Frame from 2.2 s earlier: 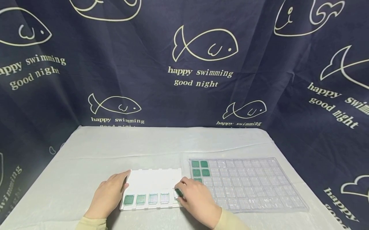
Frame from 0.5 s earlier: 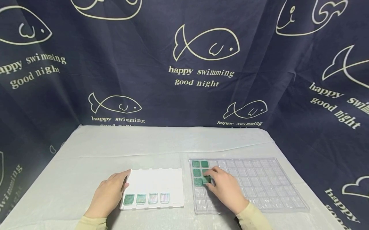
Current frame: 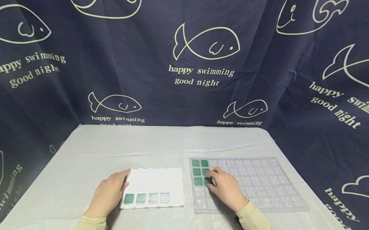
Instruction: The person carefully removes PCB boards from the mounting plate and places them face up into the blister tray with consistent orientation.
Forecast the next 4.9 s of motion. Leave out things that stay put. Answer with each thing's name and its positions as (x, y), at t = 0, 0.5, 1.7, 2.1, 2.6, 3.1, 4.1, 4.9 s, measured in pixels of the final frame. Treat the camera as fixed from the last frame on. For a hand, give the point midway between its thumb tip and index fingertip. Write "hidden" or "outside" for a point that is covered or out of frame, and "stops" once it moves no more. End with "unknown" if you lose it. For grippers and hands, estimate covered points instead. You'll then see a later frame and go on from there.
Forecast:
right hand: (210, 183) (210, 183) (203, 182) (185, 185) (168, 196) stops

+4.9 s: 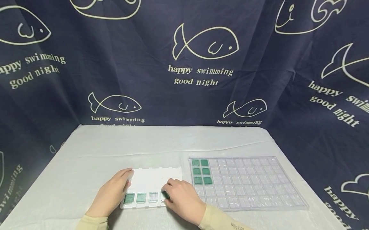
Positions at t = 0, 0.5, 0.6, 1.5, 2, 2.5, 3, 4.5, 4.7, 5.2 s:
green square PCB board: (165, 195) (167, 195) (167, 195) (179, 189) (191, 187) (199, 188) stops
right hand: (167, 197) (169, 197) (169, 196) (181, 191) (193, 190) (199, 191) (202, 193) (198, 191) (196, 190) (181, 183)

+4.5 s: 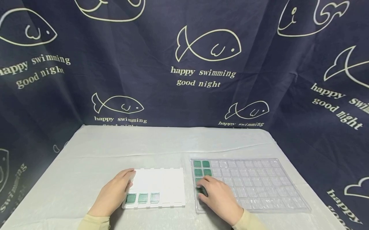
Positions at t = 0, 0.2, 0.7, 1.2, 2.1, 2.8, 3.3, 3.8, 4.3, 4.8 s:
green square PCB board: (155, 198) (155, 198) (155, 198) (155, 198) (154, 197) (154, 197) (154, 197) (155, 195) (161, 190) (182, 184)
right hand: (200, 192) (197, 190) (183, 184) (162, 187) (157, 200) (158, 200) (158, 200) (159, 197) (163, 192) (183, 186)

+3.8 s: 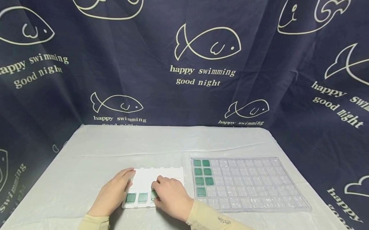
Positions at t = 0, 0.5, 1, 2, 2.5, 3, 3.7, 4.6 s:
green square PCB board: (155, 194) (161, 189) (182, 183) (212, 191) (212, 191) (212, 191) (211, 191) hidden
right hand: (159, 197) (163, 191) (183, 186) (214, 193) (213, 194) (213, 194) (212, 195) (196, 187)

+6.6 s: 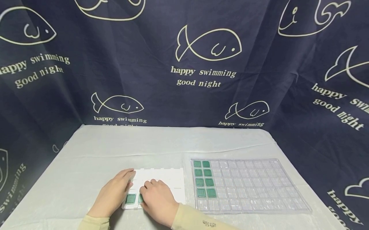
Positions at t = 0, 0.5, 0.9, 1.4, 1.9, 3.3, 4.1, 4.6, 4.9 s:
green square PCB board: (141, 198) (141, 198) (141, 198) (143, 196) (155, 193) (207, 195) (214, 203) stops
right hand: (145, 200) (146, 200) (145, 199) (148, 198) (157, 196) (207, 199) (215, 207) stops

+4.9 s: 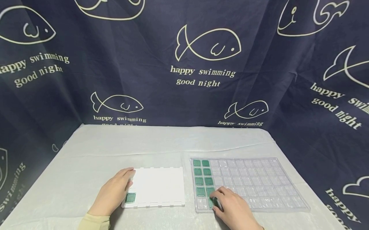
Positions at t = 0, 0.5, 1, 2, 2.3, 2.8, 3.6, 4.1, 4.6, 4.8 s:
green square PCB board: (131, 197) (131, 197) (131, 197) (131, 197) (131, 197) (131, 197) (129, 198) (129, 198) (137, 197) (142, 196)
right hand: (215, 206) (213, 203) (206, 197) (155, 195) (142, 198) (136, 199) (133, 197) (133, 196) (142, 197) (147, 197)

